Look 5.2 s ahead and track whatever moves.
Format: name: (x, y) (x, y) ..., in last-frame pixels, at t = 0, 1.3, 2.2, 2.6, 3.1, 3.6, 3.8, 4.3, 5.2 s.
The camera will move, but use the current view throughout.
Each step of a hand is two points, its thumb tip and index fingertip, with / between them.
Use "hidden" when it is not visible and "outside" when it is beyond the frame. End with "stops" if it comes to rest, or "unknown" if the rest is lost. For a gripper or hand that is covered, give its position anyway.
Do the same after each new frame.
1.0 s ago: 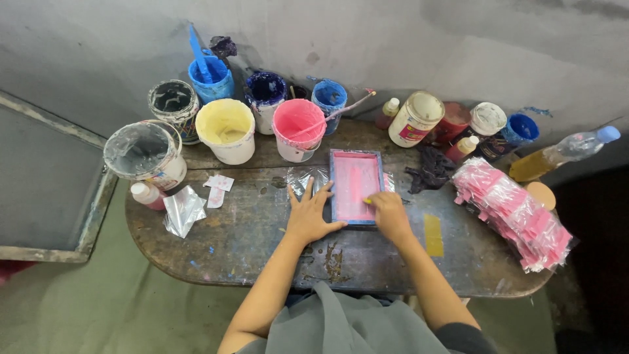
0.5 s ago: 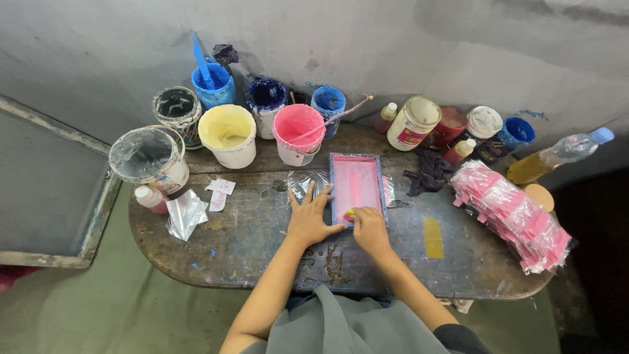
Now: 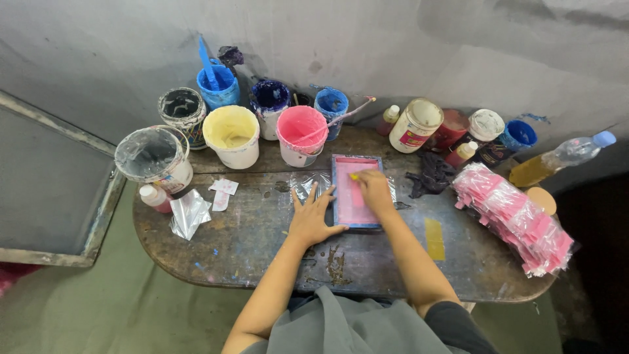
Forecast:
yellow squeegee: (354, 177) (360, 204) (353, 207) (341, 166) (349, 211) (352, 175) (357, 204) (365, 166) (381, 221)
right hand: (356, 178)/(352, 175) (368, 209)/(361, 209) (360, 210)/(351, 209) (346, 167)/(339, 165) (357, 215)/(347, 214) (357, 179)/(349, 178) (365, 210)/(354, 211) (366, 164)/(361, 165) (377, 222)/(376, 215)

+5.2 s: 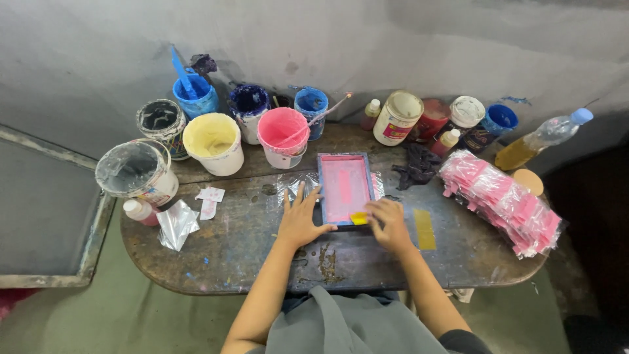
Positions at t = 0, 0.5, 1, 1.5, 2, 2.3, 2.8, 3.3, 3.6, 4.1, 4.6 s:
small blue printing screen with pink mesh: (346, 189) (344, 188) (345, 188) (343, 186) (331, 190) stops
clear plastic bag strip with pink print: (307, 184) (307, 184) (307, 184) (304, 185) (372, 184) stops
left hand: (337, 229)/(322, 198) (330, 205)/(314, 211) (323, 204)/(317, 210) (320, 204)/(314, 210) (310, 205)/(301, 213) (311, 206)/(303, 215) (312, 204)/(304, 214) (313, 205)/(305, 212) (313, 205)/(305, 212) (313, 205)/(306, 212) (315, 203)/(302, 206)
right hand: (366, 218)/(364, 210) (384, 192)/(379, 188) (382, 195)/(378, 191) (383, 195)/(380, 190) (397, 193)/(394, 186) (396, 194)/(393, 187) (395, 195)/(392, 189) (395, 195)/(392, 188) (395, 195)/(392, 189) (396, 195)/(395, 185) (387, 196)/(381, 191)

